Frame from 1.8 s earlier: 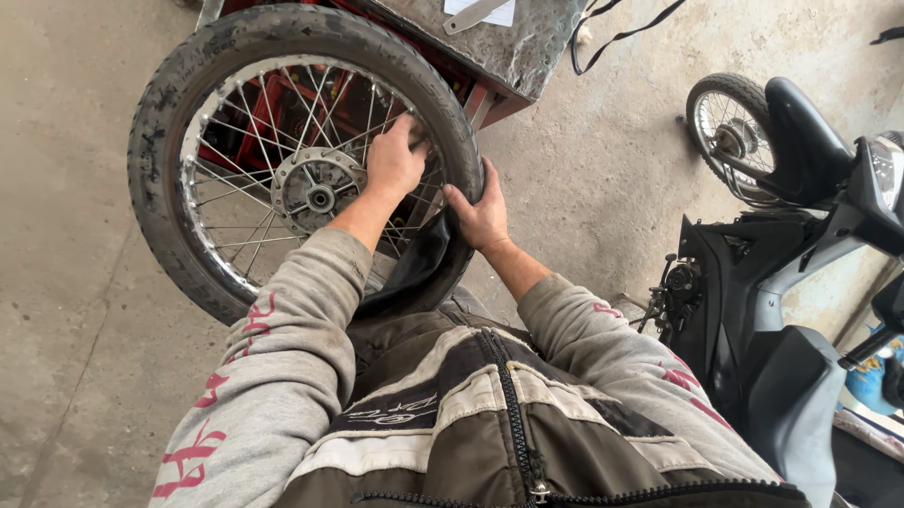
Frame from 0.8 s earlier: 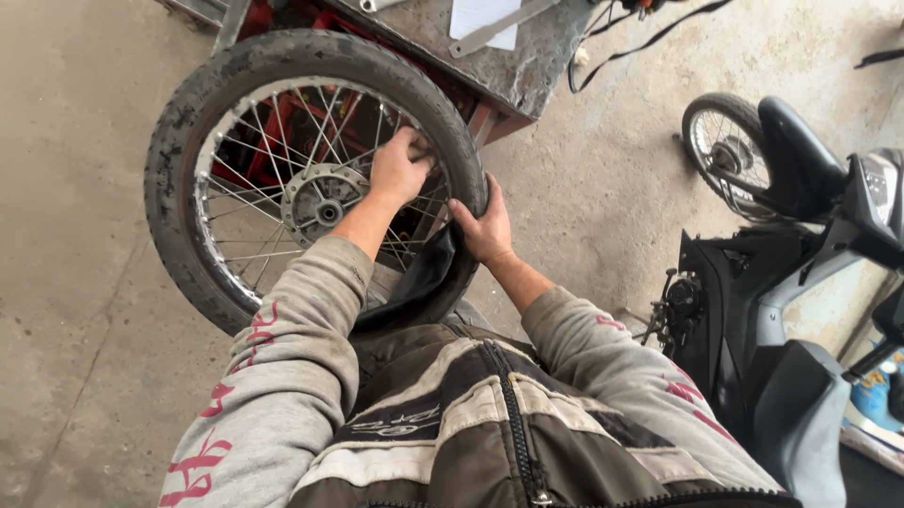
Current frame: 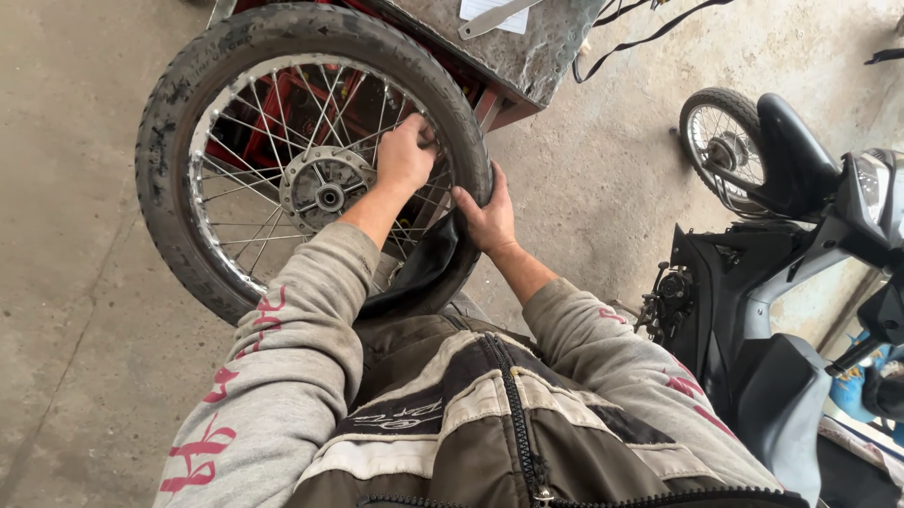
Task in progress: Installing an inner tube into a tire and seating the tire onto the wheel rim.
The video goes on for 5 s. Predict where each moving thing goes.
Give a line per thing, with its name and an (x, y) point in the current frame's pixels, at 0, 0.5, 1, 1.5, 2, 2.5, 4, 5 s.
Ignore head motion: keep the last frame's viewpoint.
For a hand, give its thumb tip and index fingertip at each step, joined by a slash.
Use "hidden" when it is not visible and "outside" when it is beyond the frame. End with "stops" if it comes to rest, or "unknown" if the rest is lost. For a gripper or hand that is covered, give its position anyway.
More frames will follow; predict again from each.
spoked motorcycle wheel with black tire: (321, 181) (324, 181) (323, 181) (325, 172) (325, 176) (318, 162) (369, 155) (376, 158)
black rubber inner tube: (432, 257) (436, 254) (434, 255) (438, 251) (432, 254) (423, 244) (466, 212) (479, 174)
left hand: (437, 144)/(429, 132) (438, 144)/(425, 138) (444, 143)/(429, 135) (418, 124)/(425, 128) (437, 135)/(429, 131) (429, 123)/(424, 113) (448, 57)/(452, 54) (432, 80)/(443, 69)
right hand: (453, 192)/(490, 160) (454, 191)/(492, 160) (455, 189)/(493, 159) (460, 187)/(495, 156) (454, 185)/(493, 152) (442, 134)/(472, 90) (465, 102)/(480, 60) (418, 123)/(445, 89)

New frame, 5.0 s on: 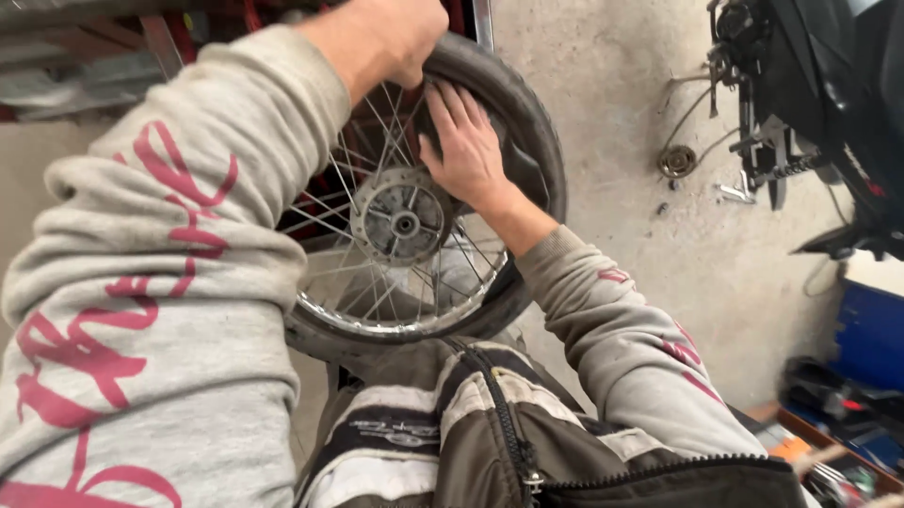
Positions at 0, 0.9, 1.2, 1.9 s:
spoked motorcycle wheel with black tire: (401, 205) (398, 207) (381, 222) (341, 221)
black rubber inner tube: (520, 162) (524, 153) (509, 247) (484, 233)
left hand: (409, 77)/(414, 52) (399, 77)/(414, 45) (347, 161)/(334, 143) (330, 291)/(337, 283)
right hand: (423, 140)/(433, 85) (427, 129)/(458, 67) (425, 137)/(450, 66) (365, 132)/(399, 65)

